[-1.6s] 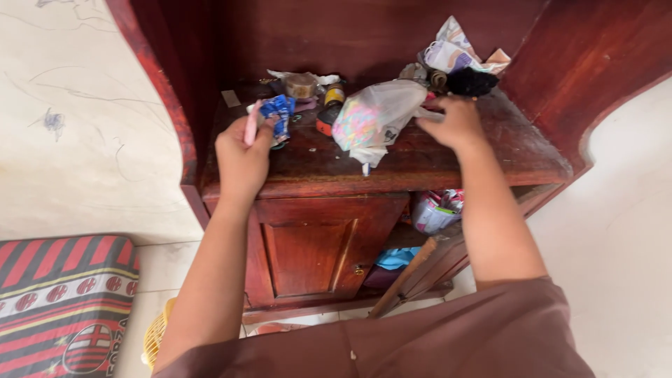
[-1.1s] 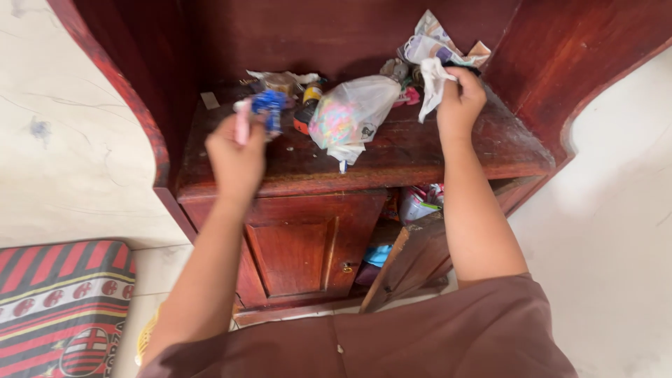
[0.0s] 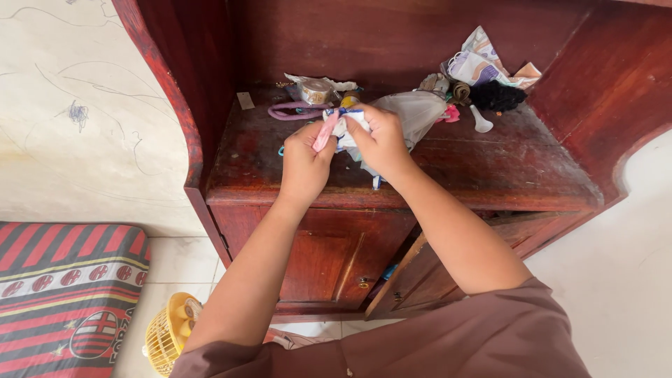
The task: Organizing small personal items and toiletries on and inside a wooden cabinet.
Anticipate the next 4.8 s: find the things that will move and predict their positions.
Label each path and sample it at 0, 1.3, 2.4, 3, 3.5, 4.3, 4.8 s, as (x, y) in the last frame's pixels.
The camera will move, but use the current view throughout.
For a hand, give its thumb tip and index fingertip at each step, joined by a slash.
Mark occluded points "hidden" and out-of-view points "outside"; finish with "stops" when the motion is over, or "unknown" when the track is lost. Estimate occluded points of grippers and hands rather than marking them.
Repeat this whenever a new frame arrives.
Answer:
small pink packet: (326, 131) (318, 126) (302, 124) (314, 127) (300, 121) (302, 122) (318, 127)
blue and white sachet: (342, 116) (342, 124) (328, 108) (344, 102) (325, 94) (328, 127) (337, 132)
crumpled white tissue: (352, 128) (373, 95) (335, 115) (323, 127) (341, 119) (336, 146) (339, 105)
left hand: (333, 135)/(337, 127) (332, 125)/(335, 131) (322, 117)/(326, 125) (328, 126)/(331, 121) (319, 114)/(324, 122) (325, 116)/(331, 125) (332, 122)/(334, 110)
right hand: (343, 119)/(342, 117) (378, 93)/(368, 90) (355, 122)/(347, 108) (340, 131)/(333, 123) (347, 123)/(349, 122) (354, 126)/(337, 109) (354, 116)/(339, 98)

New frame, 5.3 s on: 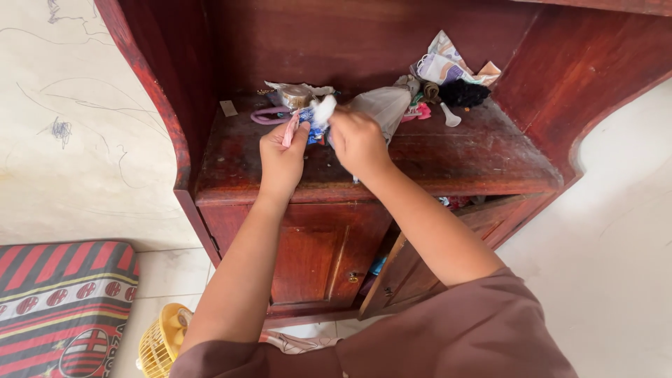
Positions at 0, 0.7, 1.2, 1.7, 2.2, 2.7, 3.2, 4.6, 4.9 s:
small pink packet: (291, 129) (300, 125) (296, 124) (304, 131) (293, 121) (275, 120) (274, 123) (295, 128) (277, 122)
blue and white sachet: (312, 124) (327, 120) (325, 115) (335, 126) outside hidden hidden hidden hidden
crumpled white tissue: (324, 110) (338, 118) (380, 132) (407, 143) stops
plastic bag of colorful small items: (382, 108) (382, 108) (382, 108) (382, 108) (382, 108) (382, 108) (382, 108) (323, 136) (304, 112)
left hand: (307, 124)/(313, 123) (315, 121)/(318, 121) (314, 118)/(315, 127) (326, 128)/(325, 121) (310, 116)/(315, 111) (289, 109)/(301, 109) (287, 109)/(301, 110) (318, 130)/(320, 119) (298, 116)/(292, 133)
right hand: (331, 123)/(322, 115) (329, 123)/(328, 123) (374, 111)/(383, 123) (347, 125)/(349, 117) outside outside unknown

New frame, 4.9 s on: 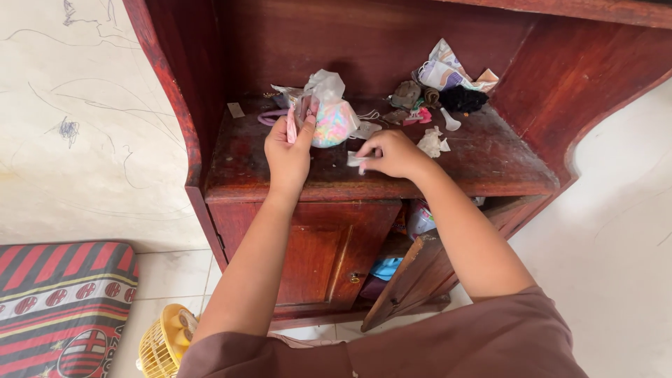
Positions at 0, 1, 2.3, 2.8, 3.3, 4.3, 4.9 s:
small pink packet: (291, 124) (308, 131) (262, 128) (273, 130) (285, 133) (299, 136) (299, 137)
plastic bag of colorful small items: (328, 111) (308, 101) (293, 122) (275, 121) (310, 116) (316, 130) (318, 143)
small grayish wipe: (358, 160) (330, 103) (327, 153) (336, 141) (354, 132) hidden hidden
left hand: (311, 118)/(305, 135) (317, 130)/(316, 120) (277, 119)/(297, 120) (253, 123)/(268, 110) (311, 119)/(301, 116) (319, 137)/(316, 124) (316, 144)/(319, 140)
right hand: (363, 165)/(356, 153) (333, 136)/(322, 108) (313, 165)/(323, 148) (320, 154)/(326, 141) (333, 138)/(332, 126) (320, 135)/(321, 94) (331, 136)/(322, 113)

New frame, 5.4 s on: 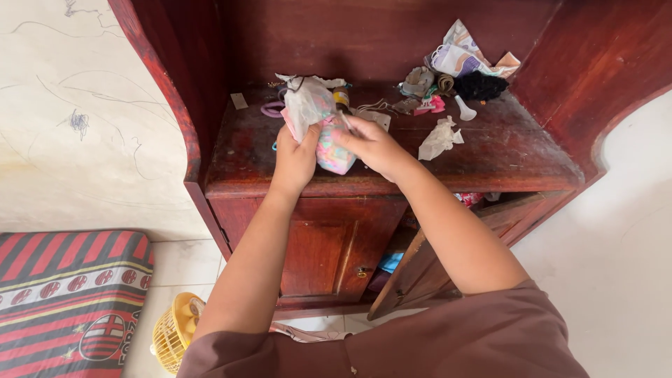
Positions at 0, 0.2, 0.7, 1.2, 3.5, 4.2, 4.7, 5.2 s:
small pink packet: (291, 125) (287, 128) (279, 120) (275, 115) outside (333, 119) (332, 115) (324, 108)
plastic bag of colorful small items: (319, 124) (336, 112) (311, 107) (308, 108) hidden hidden hidden hidden
small grayish wipe: (344, 124) (346, 118) (351, 98) (342, 115) hidden (378, 119) (368, 114) (344, 119)
black bottle with red cap: hidden hidden hidden hidden hidden (354, 122) (350, 119) (331, 119)
left hand: (317, 124)/(321, 117) (321, 118)/(309, 105) (304, 119)/(316, 122) (290, 116)/(312, 122) outside (346, 139)/(334, 105) (338, 141)/(332, 110) (344, 132)/(327, 114)
right hand: (338, 130)/(329, 126) (350, 120)/(352, 110) (353, 115)/(344, 91) (345, 123)/(337, 108) outside (370, 132)/(364, 94) (356, 140)/(352, 106) (338, 129)/(339, 82)

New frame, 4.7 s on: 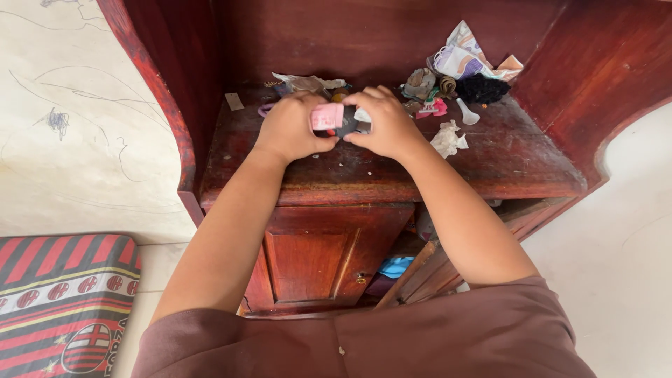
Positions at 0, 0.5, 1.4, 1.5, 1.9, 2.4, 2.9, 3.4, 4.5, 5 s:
small pink packet: (327, 117) (319, 109) (326, 116) (324, 115) (322, 114) (319, 114) (306, 99) (292, 126) (253, 127) (277, 130)
small grayish wipe: (362, 117) (339, 121) (360, 118) (351, 127) hidden hidden hidden (335, 119) (352, 128) hidden
black bottle with red cap: (344, 121) (326, 120) (349, 102) (350, 97) (348, 104) (343, 115) (325, 106) (320, 115) (287, 116) (304, 126)
white string loop: hidden hidden hidden (372, 97) (365, 105) (360, 99) (328, 100) (302, 116) (259, 115) (278, 118)
left hand: (332, 142)/(326, 112) (339, 133)/(322, 115) (343, 124)/(329, 94) (342, 125)/(329, 96) (349, 128)/(333, 95) (339, 120)/(338, 106) (334, 118)/(327, 98) (316, 115)/(318, 102) (281, 120)/(267, 108) (297, 125)/(291, 107)
right hand: (349, 142)/(346, 108) (333, 131)/(335, 83) (382, 84)/(348, 84) (365, 94)/(345, 86) (342, 126)/(344, 86) (362, 97)/(335, 84) (340, 125)/(333, 71) (332, 138)/(333, 84) (362, 110)/(355, 90) (345, 126)/(355, 100)

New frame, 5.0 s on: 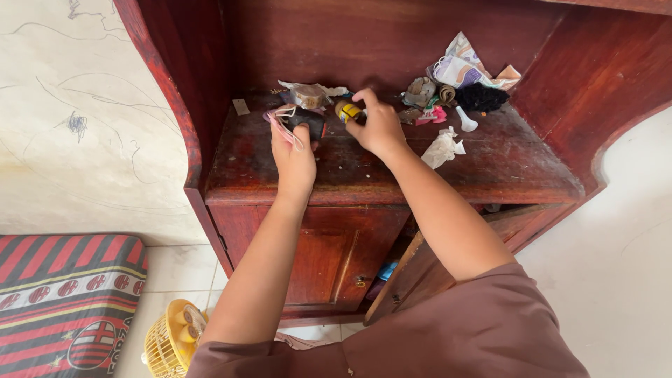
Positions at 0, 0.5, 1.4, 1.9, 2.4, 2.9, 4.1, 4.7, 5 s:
small pink packet: (282, 129) (297, 129) (306, 133) (270, 115) (216, 203) hidden hidden hidden hidden
black bottle with red cap: (308, 125) (321, 129) (328, 137) (308, 159) (275, 196) hidden hidden hidden hidden
small bottle with yellow label and gold cap: (350, 112) (366, 95) (363, 130) (340, 123) hidden hidden hidden hidden hidden
white string loop: (284, 118) (307, 118) (317, 112) hidden hidden hidden hidden hidden hidden
left hand: (301, 123)/(296, 107) (315, 127)/(306, 114) (327, 128)/(313, 100) (301, 107)/(294, 87) (262, 190)/(258, 167) unknown
right hand: (348, 126)/(358, 101) (373, 104)/(354, 89) (361, 150)/(364, 117) (334, 144)/(344, 76) unknown

